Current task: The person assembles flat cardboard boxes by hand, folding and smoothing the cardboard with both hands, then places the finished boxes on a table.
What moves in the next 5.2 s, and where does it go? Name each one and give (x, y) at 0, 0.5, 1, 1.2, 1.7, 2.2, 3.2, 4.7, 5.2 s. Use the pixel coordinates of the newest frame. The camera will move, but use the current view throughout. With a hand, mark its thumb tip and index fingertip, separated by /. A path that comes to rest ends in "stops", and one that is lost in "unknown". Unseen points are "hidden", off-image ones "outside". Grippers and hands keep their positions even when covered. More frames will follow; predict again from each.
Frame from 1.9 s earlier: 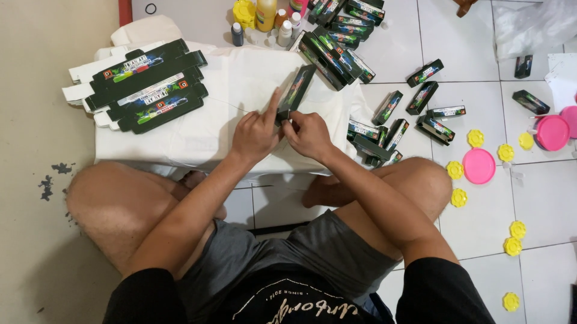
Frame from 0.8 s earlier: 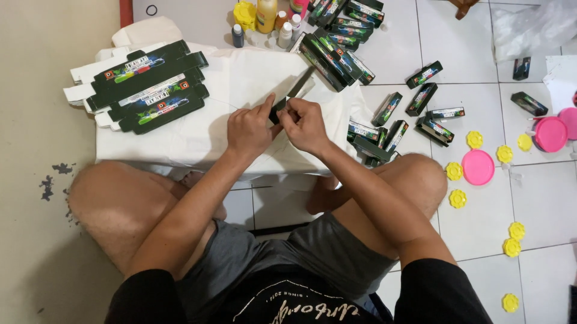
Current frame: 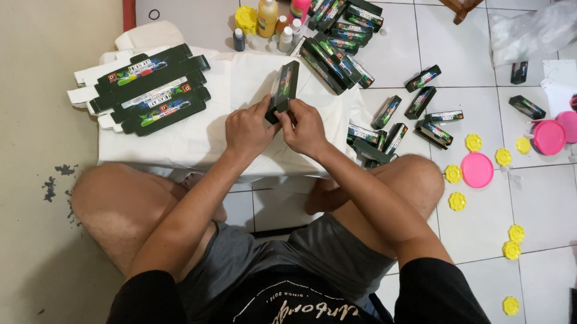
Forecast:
dark green printed cardboard box: (284, 90) (277, 96) (265, 87) (269, 91) (272, 92) (273, 90) (272, 84) (276, 87) (281, 83)
left hand: (278, 120)/(267, 96) (269, 103)/(258, 88) (255, 94)/(219, 70) (264, 106)/(262, 73) (285, 122)/(286, 115) (281, 115)/(283, 113) (268, 108)/(272, 110) (275, 116)/(285, 114) (276, 119)/(287, 109)
right hand: (280, 108)/(281, 118) (307, 104)/(304, 88) (293, 128)/(285, 107) (297, 119)/(286, 109) (300, 113)/(295, 106) (294, 122)/(290, 113) (295, 112)/(291, 112) (297, 118)/(291, 111) (293, 121)/(291, 113)

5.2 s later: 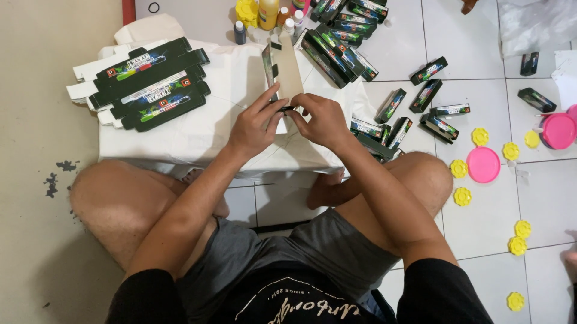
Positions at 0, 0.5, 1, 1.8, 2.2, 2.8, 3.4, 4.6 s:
dark green printed cardboard box: (282, 74) (287, 82) (283, 74) (268, 78) (265, 101) (279, 113) (286, 107) (285, 116)
left hand: (278, 111)/(289, 101) (282, 113)/(286, 96) (281, 112)/(286, 95) (271, 101)/(274, 104) (236, 78)/(228, 76) (251, 114)/(249, 96) (244, 110)/(254, 96) (250, 111)/(254, 107)
right hand: (295, 113)/(292, 105) (301, 112)/(293, 106) (294, 112)/(290, 107) (286, 120)/(281, 120) (305, 121)/(295, 127) (311, 117)/(308, 117) (331, 105)/(323, 94) (321, 112)/(316, 106)

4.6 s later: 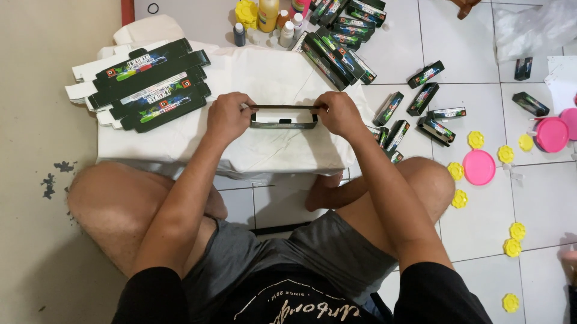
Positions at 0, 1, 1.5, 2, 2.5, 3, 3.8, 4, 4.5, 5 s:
dark green printed cardboard box: (284, 116) (285, 113) (285, 114) (286, 115) (285, 115) (282, 115) (280, 116) (279, 112) (300, 118) (324, 113)
left hand: (249, 111)/(254, 107) (256, 108)/(265, 98) (262, 117)/(270, 100) (264, 111)/(272, 100) (269, 121)/(277, 105) (277, 123)/(282, 104) (273, 122)/(275, 102) (272, 125)/(268, 92) (271, 138)/(275, 101) (236, 128)/(227, 95)
right hand: (320, 112)/(315, 106) (314, 118)/(313, 106) (310, 126)/(309, 114) (311, 116)/(308, 110) (307, 127)/(307, 118) (289, 131)/(288, 98) (296, 123)/(287, 108) (300, 118)/(291, 103) (276, 143)/(271, 114) (257, 154)/(281, 127)

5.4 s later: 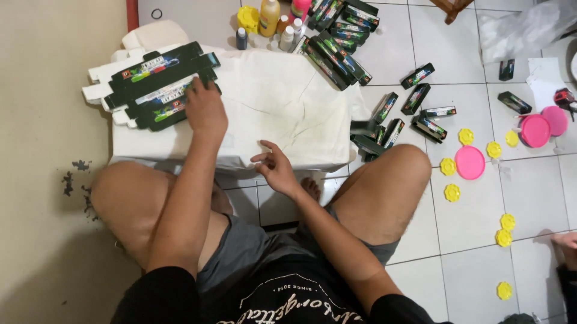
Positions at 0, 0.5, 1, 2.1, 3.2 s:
flat green printed cardboard box blank: (164, 86) (164, 83) (269, 51) (293, 114) (289, 111)
left hand: (211, 98)/(209, 85) (200, 100)/(199, 98) (235, 73)/(234, 72) (280, 125)/(270, 125) (276, 121)/(270, 114)
right hand: (259, 167)/(261, 142) (276, 165)/(266, 149) (288, 133)/(287, 105) (306, 135)/(303, 125) (303, 124)/(303, 119)

